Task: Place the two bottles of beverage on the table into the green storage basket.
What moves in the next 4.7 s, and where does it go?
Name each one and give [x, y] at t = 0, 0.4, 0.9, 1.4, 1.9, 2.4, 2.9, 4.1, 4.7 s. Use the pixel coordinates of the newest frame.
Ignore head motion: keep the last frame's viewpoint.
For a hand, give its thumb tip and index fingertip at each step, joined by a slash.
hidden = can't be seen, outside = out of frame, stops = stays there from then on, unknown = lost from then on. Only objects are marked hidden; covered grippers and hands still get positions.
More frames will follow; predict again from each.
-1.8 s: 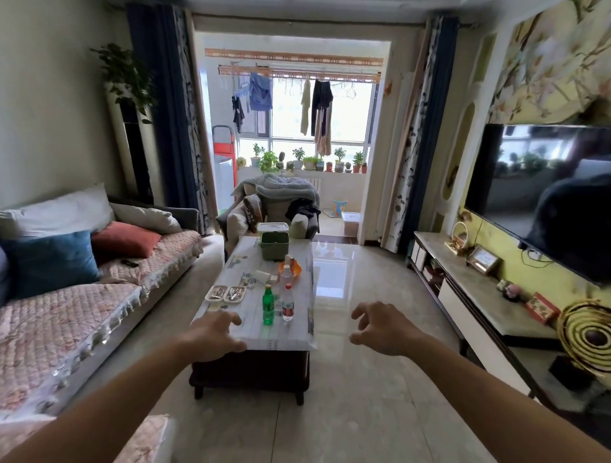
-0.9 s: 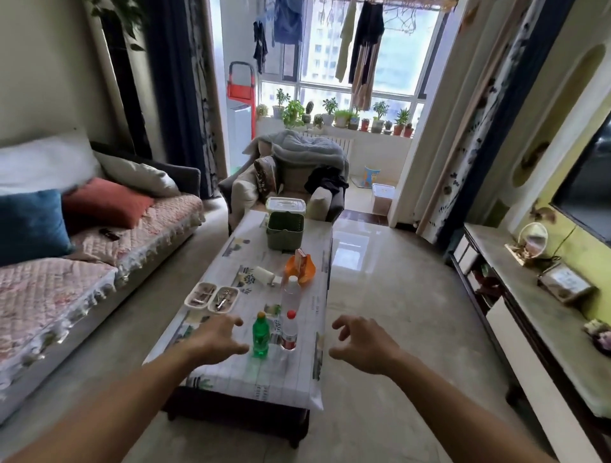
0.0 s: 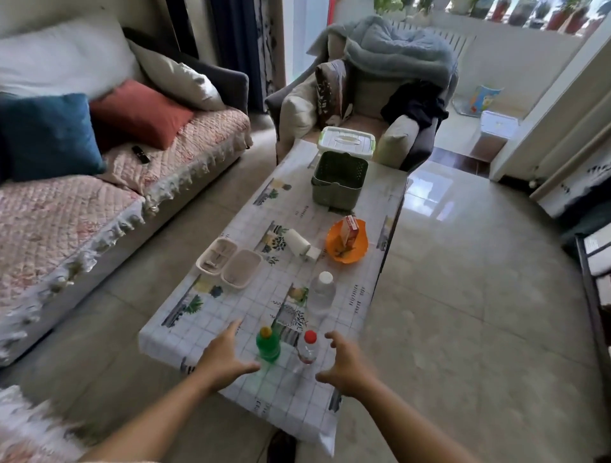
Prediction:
green bottle with yellow cap: [268, 345] [268, 345] [266, 344] [280, 329] [373, 271] [388, 206] [365, 146] [330, 158] [329, 172]
clear bottle with red cap and label: [308, 347] [308, 347] [312, 351] [350, 328] [435, 272] [435, 204] [405, 146] [338, 147] [335, 161]
left hand: [267, 366]/[244, 314] [276, 357]/[267, 318] [275, 349]/[275, 322] [294, 338]/[293, 312] [410, 277]/[394, 252] [424, 195]/[401, 185] [391, 133]/[377, 126] [345, 144]/[329, 142] [341, 157]/[325, 156]
right hand: [312, 378]/[322, 332] [297, 354]/[306, 320] [300, 345]/[308, 327] [344, 327]/[354, 309] [448, 270]/[453, 250] [448, 191]/[447, 174] [411, 134]/[411, 119] [341, 139]/[338, 134] [339, 154]/[330, 149]

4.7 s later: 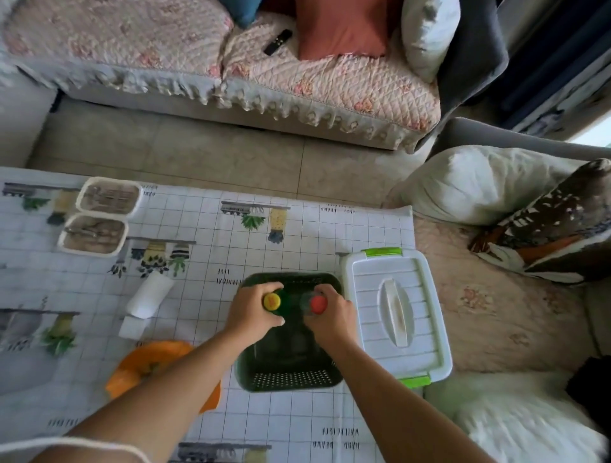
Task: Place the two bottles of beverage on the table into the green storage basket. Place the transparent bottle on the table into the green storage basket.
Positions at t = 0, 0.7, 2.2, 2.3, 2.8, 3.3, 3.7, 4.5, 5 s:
transparent bottle with white cap: [19, 368] [19, 368] [0, 375] [21, 371] [30, 376] [92, 346] [241, 328] [292, 342] [297, 344]
left hand: [288, 321]/[283, 284] [279, 328]/[266, 275] outside outside outside outside [191, 449]/[189, 324] [310, 384]/[289, 329] [314, 376]/[294, 326]
right hand: [306, 313]/[313, 289] [297, 319]/[329, 288] outside outside outside outside/[6, 348] [168, 407]/[198, 346] [276, 387]/[295, 334] [294, 371]/[300, 331]

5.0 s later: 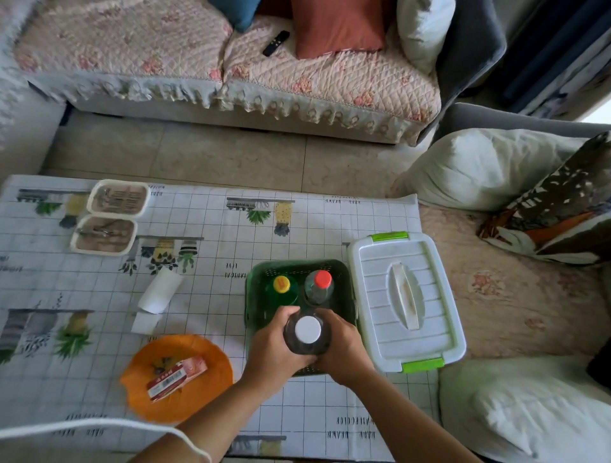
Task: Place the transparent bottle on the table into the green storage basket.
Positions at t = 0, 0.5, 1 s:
left hand: [325, 357]/[303, 309] [316, 362]/[300, 312] [291, 358]/[288, 316]

